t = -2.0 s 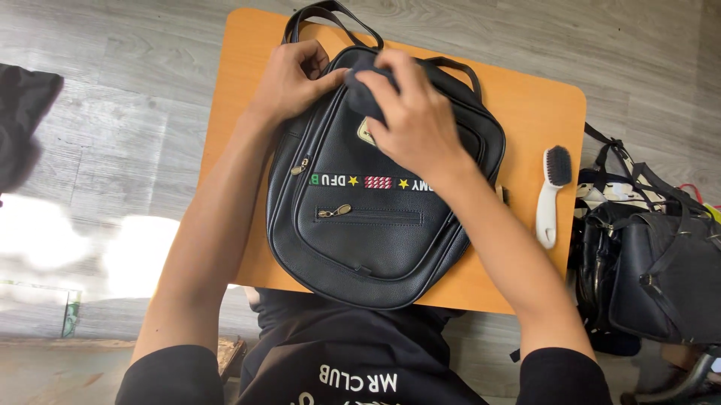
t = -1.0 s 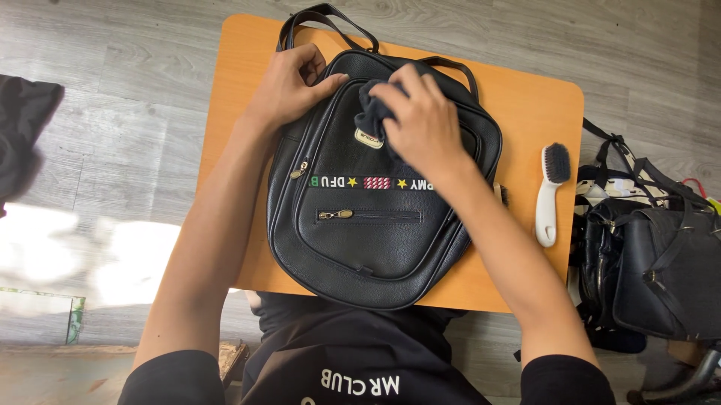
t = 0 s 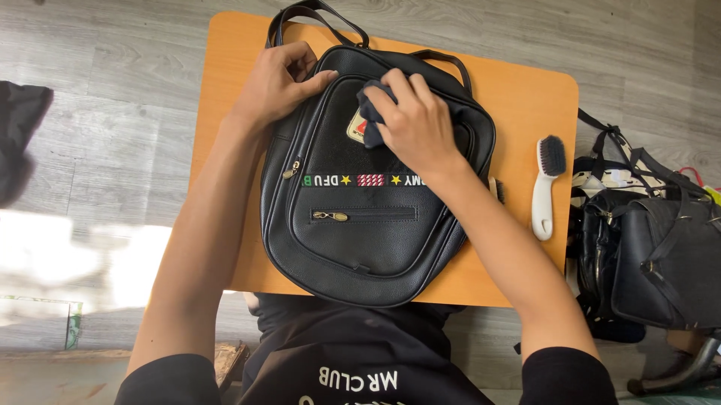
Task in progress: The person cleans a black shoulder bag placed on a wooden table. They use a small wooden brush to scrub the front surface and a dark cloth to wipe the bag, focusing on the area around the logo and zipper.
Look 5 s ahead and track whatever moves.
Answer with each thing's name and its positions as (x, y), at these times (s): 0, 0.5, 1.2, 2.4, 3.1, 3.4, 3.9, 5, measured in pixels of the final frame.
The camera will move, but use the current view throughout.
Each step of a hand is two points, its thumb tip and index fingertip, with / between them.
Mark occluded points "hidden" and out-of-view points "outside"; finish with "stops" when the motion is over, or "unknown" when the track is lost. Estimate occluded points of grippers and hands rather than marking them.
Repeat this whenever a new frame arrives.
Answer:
dark cloth: (379, 113) (411, 148) (442, 171) (322, 190) (350, 152) (338, 142) (361, 113) (626, 113)
right hand: (378, 117)/(372, 93) (412, 163)/(407, 142) (446, 170)/(437, 158) (311, 185)/(315, 169) (347, 150)/(331, 129) (330, 153)/(333, 130) (363, 115)/(349, 80) (674, 95)/(679, 69)

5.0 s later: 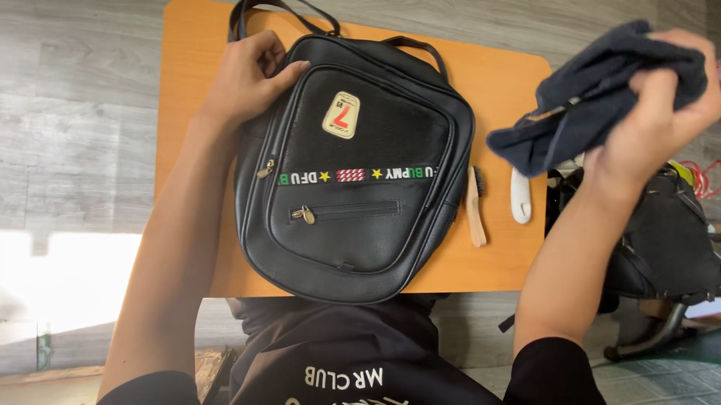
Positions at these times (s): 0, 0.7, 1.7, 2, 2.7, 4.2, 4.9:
black leather shoulder bag: (353, 169) (352, 166) (352, 166) (345, 152) stops
dark cloth: (597, 96) (502, 89) stops
small wooden brush: (474, 206) (474, 206) (474, 206) (478, 202) (347, 219) (381, 187) (424, 174)
left hand: (305, 65)/(273, 69) (305, 64)/(273, 67) (301, 59)/(274, 69) (277, 44)/(251, 60) stops
right hand: (643, 77)/(647, 50) (539, 145)/(549, 134) (515, 200)/(544, 187) (466, 222)/(477, 215) (348, 229)/(344, 202) (381, 199)/(377, 180) (420, 187)/(423, 160)

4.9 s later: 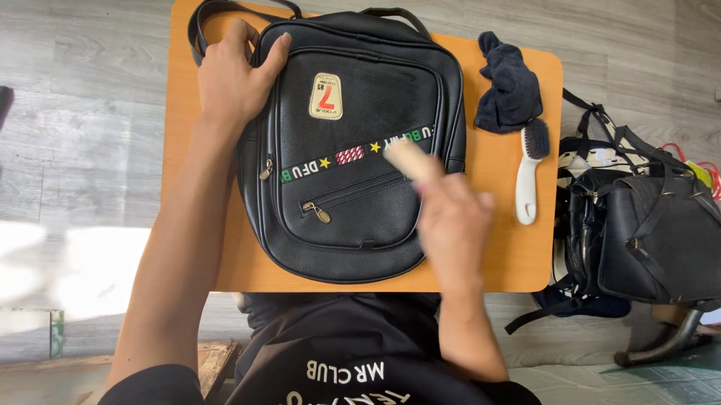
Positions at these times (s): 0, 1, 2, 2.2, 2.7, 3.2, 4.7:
small wooden brush: (421, 171) (330, 218) (383, 227) (431, 197) (379, 232) (407, 197) (411, 210)
right hand: (423, 185)/(427, 158) (337, 230)/(330, 207) (407, 241)/(383, 214) (440, 212)/(437, 184) (394, 246)/(378, 218) (419, 211)/(412, 184) (428, 225)/(419, 198)

